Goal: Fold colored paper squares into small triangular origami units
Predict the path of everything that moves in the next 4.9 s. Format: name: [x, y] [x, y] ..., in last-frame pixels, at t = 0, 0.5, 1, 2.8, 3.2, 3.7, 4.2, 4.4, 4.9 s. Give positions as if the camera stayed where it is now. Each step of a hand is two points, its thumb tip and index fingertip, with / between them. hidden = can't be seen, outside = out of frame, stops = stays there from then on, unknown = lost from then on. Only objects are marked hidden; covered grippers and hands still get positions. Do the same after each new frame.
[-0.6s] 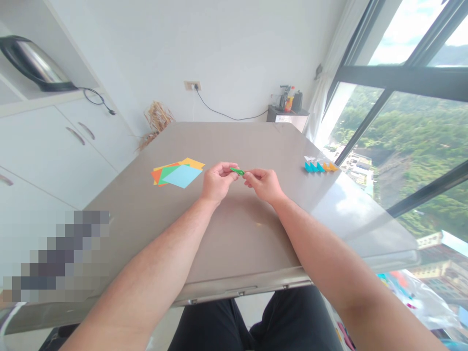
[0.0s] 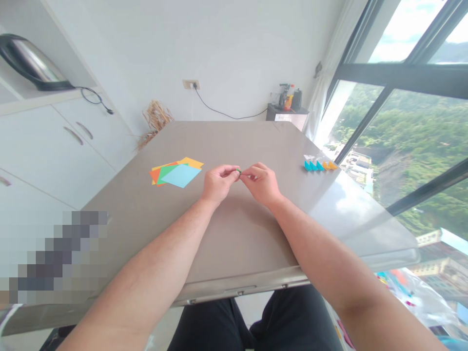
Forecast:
small green origami piece: [240, 173] [241, 173] [241, 175] [303, 166] stops
left hand: [240, 171]/[239, 168] [241, 172]/[241, 169] [241, 173]/[241, 170] [251, 192]/[252, 190] [251, 192]/[252, 190] [250, 192]/[252, 190] [250, 192]/[252, 190] [250, 191]/[251, 191] [246, 186]/[241, 197]
right hand: [244, 176]/[241, 178] [245, 176]/[245, 184] [244, 178]/[242, 182] [310, 170]/[304, 169] [309, 170]/[304, 169] [309, 170]/[304, 168] [302, 167]/[301, 169] [263, 183]/[270, 191] [249, 191]/[253, 201]

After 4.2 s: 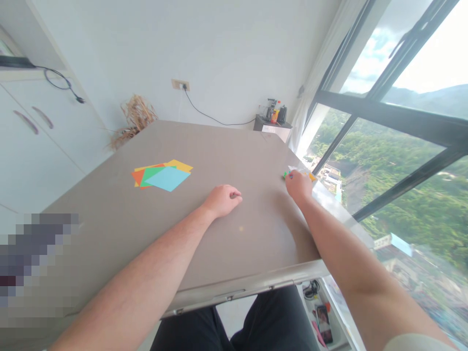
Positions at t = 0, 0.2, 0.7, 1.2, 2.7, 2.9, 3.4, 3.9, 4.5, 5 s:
light blue paper square: [169, 178] [169, 178] [169, 178] [169, 178] [175, 178] [175, 179] [175, 178] [172, 169] [228, 181] [223, 184]
left hand: [240, 199]/[241, 197] [240, 197]/[240, 198] [236, 193]/[231, 203] [211, 174]/[214, 177] [174, 184]/[161, 179] [175, 183]/[160, 180] [175, 183]/[161, 180] [175, 181]/[159, 175] [215, 172]/[211, 174] [217, 184]/[209, 184]
right hand: [286, 178]/[286, 179] [252, 191]/[257, 199] [238, 198]/[242, 207] [230, 189]/[227, 194] [187, 185]/[192, 178] [186, 185]/[192, 178] [186, 180]/[189, 174] [186, 165]/[186, 169] [237, 177]/[247, 179] [242, 182]/[238, 172]

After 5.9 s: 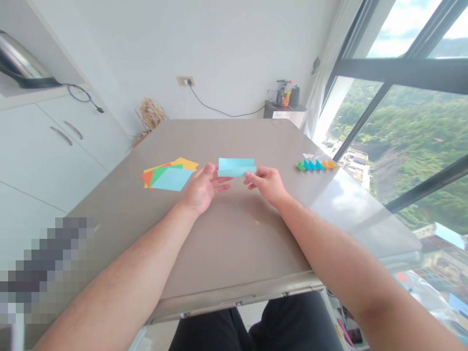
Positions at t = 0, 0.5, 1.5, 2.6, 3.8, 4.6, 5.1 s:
light blue paper square: [237, 168] [233, 175] [234, 176] [237, 183] [239, 186] stops
left hand: [217, 164]/[222, 168] [226, 172]/[221, 174] [225, 172]/[223, 175] [229, 176]/[226, 181] [234, 176]/[230, 182] [227, 174]/[226, 177] [234, 178]/[229, 184]

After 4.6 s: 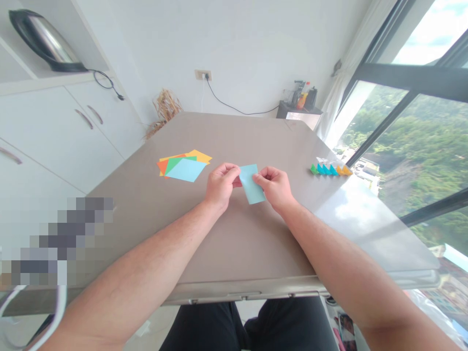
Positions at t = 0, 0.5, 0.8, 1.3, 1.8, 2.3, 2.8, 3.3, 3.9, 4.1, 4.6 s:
light blue paper square: [252, 183] [250, 185] [252, 188] [256, 183] [265, 174] [253, 172] [249, 190] [247, 184] [242, 190] stops
left hand: [242, 170]/[240, 173] [248, 174]/[243, 180] [251, 177]/[246, 182] [256, 179]/[249, 184] [251, 189]/[247, 194] [247, 173]/[244, 177] [248, 182]/[244, 186] [243, 180]/[241, 183] [244, 180]/[243, 184] stops
right hand: [253, 175]/[259, 182] [252, 177]/[256, 181] [250, 178]/[256, 183] [256, 174]/[265, 181] [267, 166]/[280, 177] [257, 170]/[265, 178] [252, 179]/[255, 182] [255, 179]/[258, 183] [252, 184]/[245, 179] [253, 185]/[244, 182] [249, 188]/[248, 183]

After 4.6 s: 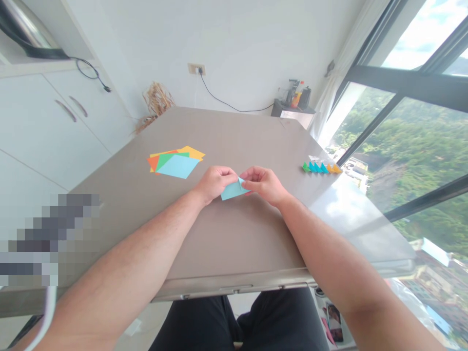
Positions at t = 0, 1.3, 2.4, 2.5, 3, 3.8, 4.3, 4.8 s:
right hand: [242, 185]/[241, 180] [241, 186]/[241, 181] [251, 184]/[252, 185] [251, 182]/[252, 183] [249, 183]/[249, 186] [246, 180]/[248, 185] stops

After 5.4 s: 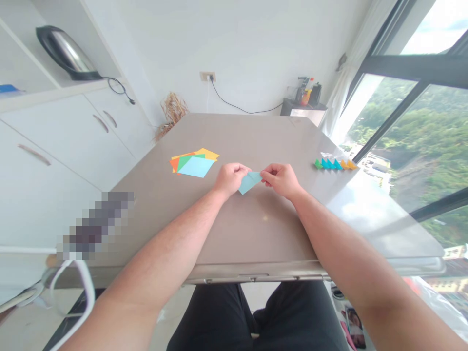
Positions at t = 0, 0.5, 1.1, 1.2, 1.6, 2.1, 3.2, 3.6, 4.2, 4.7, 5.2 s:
light blue paper square: [249, 181] [253, 187] [255, 187] [256, 187] [250, 173] [252, 173] [258, 162] [258, 162] [256, 162] [251, 161] [244, 167]
left hand: [248, 170]/[250, 173] [255, 180]/[251, 181] [254, 180]/[252, 181] [255, 182]/[252, 183] [250, 174]/[248, 172] [253, 173]/[247, 173] [258, 171]/[252, 171] [258, 171]/[250, 174] [256, 171]/[248, 175] [253, 169]/[246, 171] [241, 164]/[235, 166]
right hand: [263, 176]/[263, 180] [262, 173]/[263, 177] [259, 176]/[267, 180] [259, 177]/[268, 181] [262, 176]/[257, 161] [257, 185]/[250, 178] [254, 174]/[260, 178] [255, 174]/[260, 177] [264, 169]/[268, 173] [266, 166]/[266, 172] [261, 180]/[256, 158]

